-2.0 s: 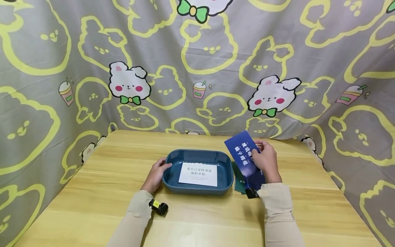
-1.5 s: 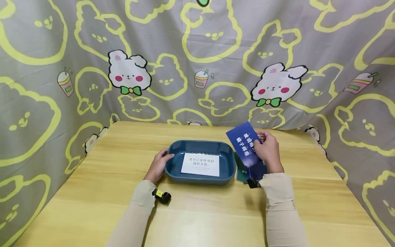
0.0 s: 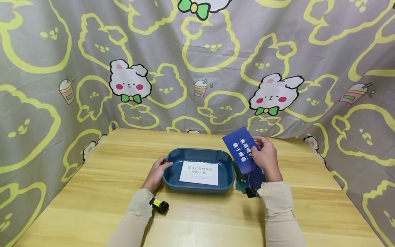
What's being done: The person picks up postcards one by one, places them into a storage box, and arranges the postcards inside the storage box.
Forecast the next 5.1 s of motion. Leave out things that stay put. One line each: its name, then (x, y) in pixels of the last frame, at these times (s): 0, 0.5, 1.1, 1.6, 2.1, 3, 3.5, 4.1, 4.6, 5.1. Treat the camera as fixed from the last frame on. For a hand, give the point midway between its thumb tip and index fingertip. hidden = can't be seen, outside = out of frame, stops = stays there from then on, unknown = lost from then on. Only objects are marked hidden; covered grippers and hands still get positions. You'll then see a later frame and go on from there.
blue postcard with large white characters: (243, 149) (239, 150) (236, 150) (232, 151) (227, 152) (219, 154) (216, 154) (213, 158) (211, 160) (208, 163)
right hand: (256, 142) (251, 141) (247, 141) (242, 141) (237, 142) (229, 145) (225, 148) (221, 149) (218, 151) (214, 155)

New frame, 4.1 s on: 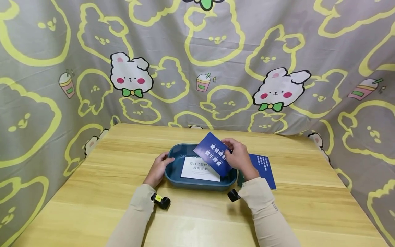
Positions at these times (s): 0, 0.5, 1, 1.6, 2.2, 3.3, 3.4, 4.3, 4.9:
blue postcard with large white characters: (215, 154) (213, 156) (210, 159) (206, 164) (203, 167) stops
right hand: (224, 146) (221, 148) (217, 152) (212, 157) (209, 164) (208, 166) (208, 166) (204, 171) (203, 176)

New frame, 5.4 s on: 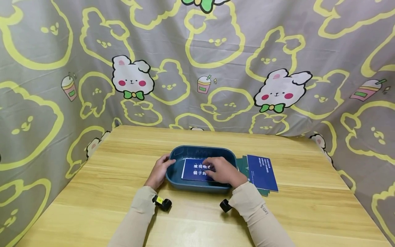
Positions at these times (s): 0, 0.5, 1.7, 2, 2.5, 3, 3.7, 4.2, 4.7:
blue postcard with small white text: (262, 172) (262, 172) (261, 172) (261, 172) (261, 171) (263, 168) (264, 164) (263, 162) (260, 159)
right hand: (204, 169) (223, 153) (265, 165) (266, 168) (269, 167) (274, 163) (276, 160) (275, 156) (272, 153)

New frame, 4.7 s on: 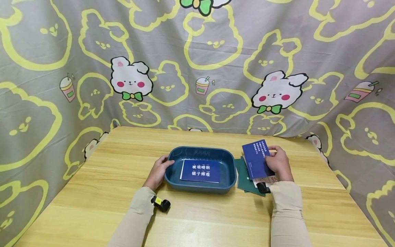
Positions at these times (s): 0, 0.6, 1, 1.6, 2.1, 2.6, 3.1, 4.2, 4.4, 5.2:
blue postcard with small white text: (258, 159) (257, 157) (255, 155) (254, 154) (252, 152) (249, 146) (246, 142) (237, 146) (235, 145) (227, 146)
right hand: (269, 154) (268, 150) (267, 149) (265, 147) (264, 145) (263, 143) (263, 140) (251, 143) (251, 142) (242, 145)

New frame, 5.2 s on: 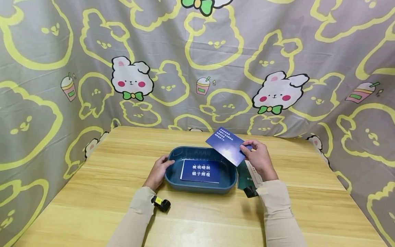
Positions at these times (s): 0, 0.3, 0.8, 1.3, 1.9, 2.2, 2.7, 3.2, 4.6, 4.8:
blue postcard with small white text: (228, 146) (225, 146) (218, 149) (214, 153) (209, 156) (208, 159) (206, 162) (205, 165) (202, 168) (202, 168)
right hand: (243, 145) (240, 147) (236, 149) (230, 150) (226, 152) (223, 154) (220, 156) (216, 158) (216, 165) (216, 167)

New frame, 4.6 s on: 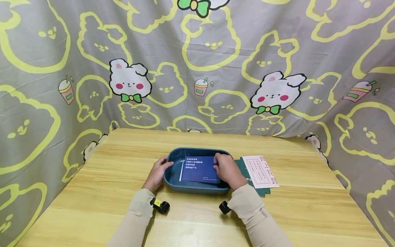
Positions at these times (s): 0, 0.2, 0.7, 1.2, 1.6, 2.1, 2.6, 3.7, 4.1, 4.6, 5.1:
right hand: (214, 166) (214, 168) (212, 171) (211, 174) (209, 176) (209, 176) (210, 175) (246, 154) (260, 169) (262, 172) (261, 173)

